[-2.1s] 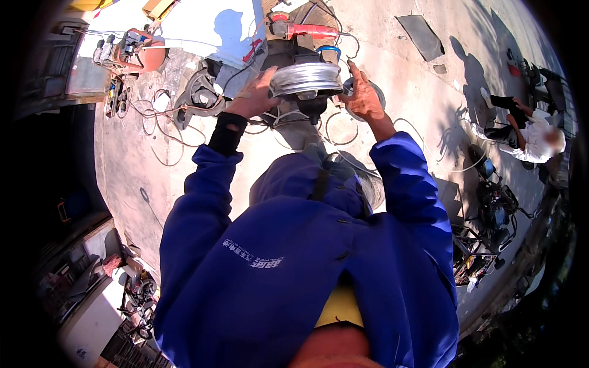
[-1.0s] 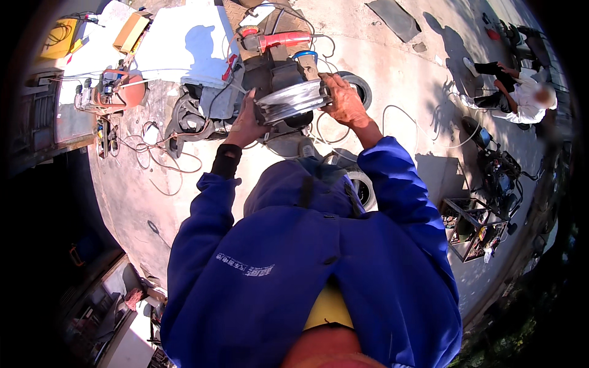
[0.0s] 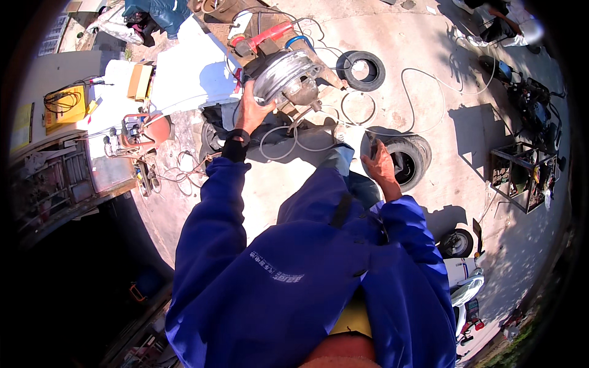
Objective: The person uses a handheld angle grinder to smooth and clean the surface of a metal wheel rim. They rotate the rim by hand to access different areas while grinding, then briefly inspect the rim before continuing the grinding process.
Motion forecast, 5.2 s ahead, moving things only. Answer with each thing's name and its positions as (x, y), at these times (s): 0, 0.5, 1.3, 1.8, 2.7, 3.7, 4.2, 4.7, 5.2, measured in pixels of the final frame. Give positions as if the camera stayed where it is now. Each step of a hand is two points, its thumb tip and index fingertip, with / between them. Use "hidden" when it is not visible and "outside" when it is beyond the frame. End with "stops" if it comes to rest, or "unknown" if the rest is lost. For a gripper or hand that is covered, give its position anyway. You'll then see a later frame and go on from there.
silver metal wheel rim: (283, 77) (280, 78) (273, 82) (277, 84) (280, 86) (271, 79) (274, 82) (259, 76) (262, 72)
metal vise handle: (302, 116) (302, 116) (306, 112) (325, 100) (317, 92) (299, 121) (340, 92) (317, 106) (310, 113)
left hand: (276, 100)/(258, 83) (273, 108)/(253, 88) (268, 113)/(250, 91) (266, 112)/(253, 94) (266, 114)/(250, 95) (261, 110)/(245, 88) (263, 110)/(247, 91) (248, 109)/(235, 80) (255, 101)/(235, 73)
right hand: (362, 157)/(378, 139) (333, 170)/(348, 156) (281, 131)/(289, 125) (321, 123)/(320, 130) (328, 115)/(328, 112) (275, 144)/(268, 149) (360, 86)/(360, 88) (323, 101)/(319, 104) (267, 133)/(264, 136)

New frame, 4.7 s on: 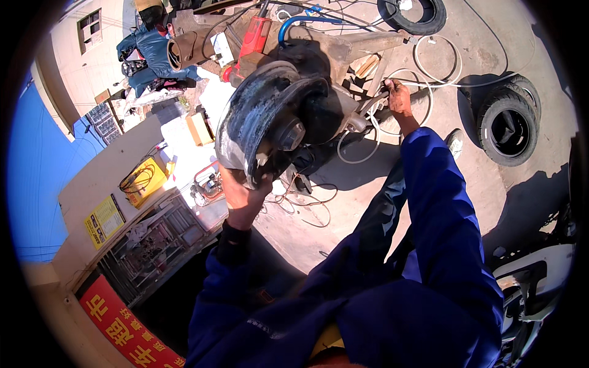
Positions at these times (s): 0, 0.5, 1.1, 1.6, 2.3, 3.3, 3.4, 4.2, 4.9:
silver metal wheel rim: (260, 121) (263, 121) (266, 124) (269, 125) (267, 127) (279, 113) (280, 122) (278, 138) (273, 134)
red angle grinder: (252, 41) (252, 41) (252, 41) (252, 41) (252, 41) (252, 41) (252, 41) (252, 41) (252, 65)
metal vise handle: (373, 102) (334, 151) (346, 148) (349, 154) hidden hidden hidden hidden (348, 142)
left hand: (268, 174)/(234, 147) (266, 167)/(225, 143) (284, 170)/(251, 148) (288, 163)/(259, 148) (284, 158)/(255, 146) (296, 149)/(259, 129) (296, 152)/(256, 131) (304, 171)/(264, 147) (413, 155)/(408, 159)
right hand: (385, 79)/(383, 83) (313, 181)/(313, 183) (331, 169)/(333, 187) (326, 137)/(345, 135) (304, 95)/(316, 95) (517, 165)/(515, 166) (545, 189)/(543, 190) outside (273, 38)/(248, 45)

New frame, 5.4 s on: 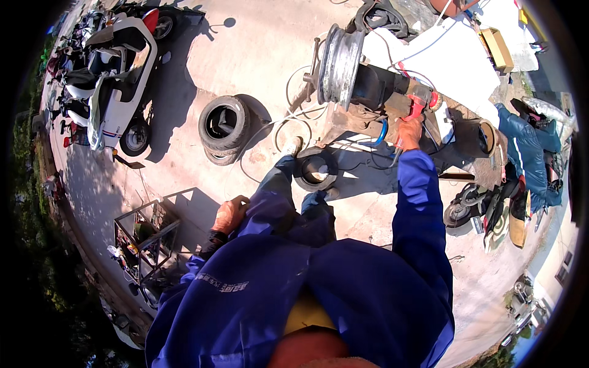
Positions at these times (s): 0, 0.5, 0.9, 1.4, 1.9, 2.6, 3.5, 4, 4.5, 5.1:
red angle grinder: (417, 108) (427, 152) (394, 199) (364, 186) (347, 186) (373, 182) (354, 192) (366, 180) (361, 173) (347, 142)
left hand: (248, 206)/(248, 203) (265, 179)/(269, 168) (372, 240)/(376, 208) (347, 224)/(341, 194) (319, 226)/(323, 197) (340, 214)/(350, 200) (320, 214)/(333, 207) (335, 210)/(344, 199) (337, 211)/(345, 195) (350, 182)/(336, 154)
right hand: (397, 118)/(419, 116) (422, 146)/(433, 142) (392, 210)/(389, 184) (358, 179)/(365, 171) (351, 175)/(352, 164) (377, 168)/(376, 156) (356, 183)/(359, 170) (367, 172)/(365, 158) (355, 171)/(358, 159) (332, 149)/(340, 142)

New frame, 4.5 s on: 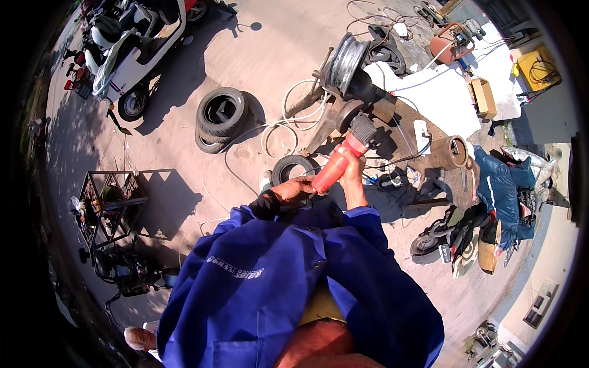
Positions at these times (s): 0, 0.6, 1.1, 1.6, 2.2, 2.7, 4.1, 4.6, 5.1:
red angle grinder: (344, 155) (337, 128) (336, 127) (337, 124) (336, 123) (338, 115) (340, 115) (340, 108) (343, 99)
left hand: (316, 191)/(325, 180) (332, 167)/(323, 142) (329, 167)/(323, 141) (331, 165)/(322, 138) (330, 162)/(322, 138) (328, 155)/(323, 126) (331, 161)/(326, 128) (332, 159)/(325, 125) (328, 149)/(323, 116)
right hand: (340, 150)/(343, 144) (323, 130)/(330, 128) (323, 131)/(329, 128) (323, 128)/(329, 126) (321, 128)/(327, 125) (322, 117)/(332, 114) (323, 118)/(332, 117) (323, 112)/(331, 112) (324, 101)/(333, 100)

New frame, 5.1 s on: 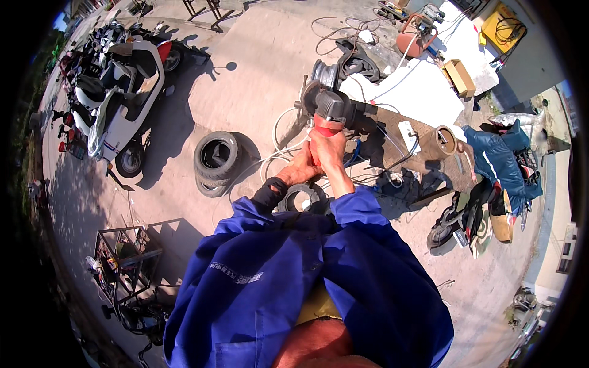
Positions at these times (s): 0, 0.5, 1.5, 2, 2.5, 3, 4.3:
red angle grinder: (328, 123) (329, 115) (328, 134) (330, 125) (328, 106) (328, 113) (327, 115)
left hand: (324, 172)/(314, 143) (325, 163)/(316, 136) (334, 183)/(325, 155) (334, 176)/(323, 148) (333, 157)/(320, 132) (329, 166)/(318, 137) (333, 169)/(321, 144)
right hand: (311, 130)/(319, 126) (311, 121)/(320, 117) (315, 146)/(323, 142) (315, 135)/(325, 132) (316, 114)/(325, 112) (314, 122)/(325, 120) (313, 126)/(326, 124)

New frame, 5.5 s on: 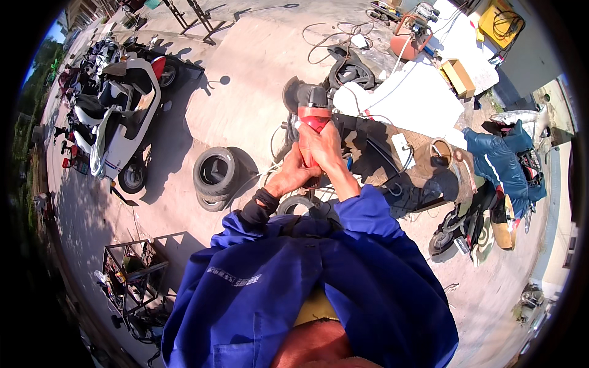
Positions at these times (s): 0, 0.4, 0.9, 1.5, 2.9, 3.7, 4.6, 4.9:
red angle grinder: (313, 116) (312, 138) (314, 106) (313, 103) (320, 142) (325, 130) (326, 169) (326, 157)
left hand: (319, 171)/(308, 145) (320, 191)/(308, 165) (324, 159)/(313, 138) (321, 147)/(311, 130) (328, 191)/(311, 168) (333, 178)/(314, 157) (331, 211)/(313, 190) (332, 200)/(312, 180)
right hand: (300, 127)/(312, 126) (298, 148)/(310, 144) (304, 116)/(310, 118) (302, 105)/(309, 113) (305, 153)/(316, 141) (311, 136)/(320, 127) (314, 178)/(322, 169) (314, 165)/(322, 155)

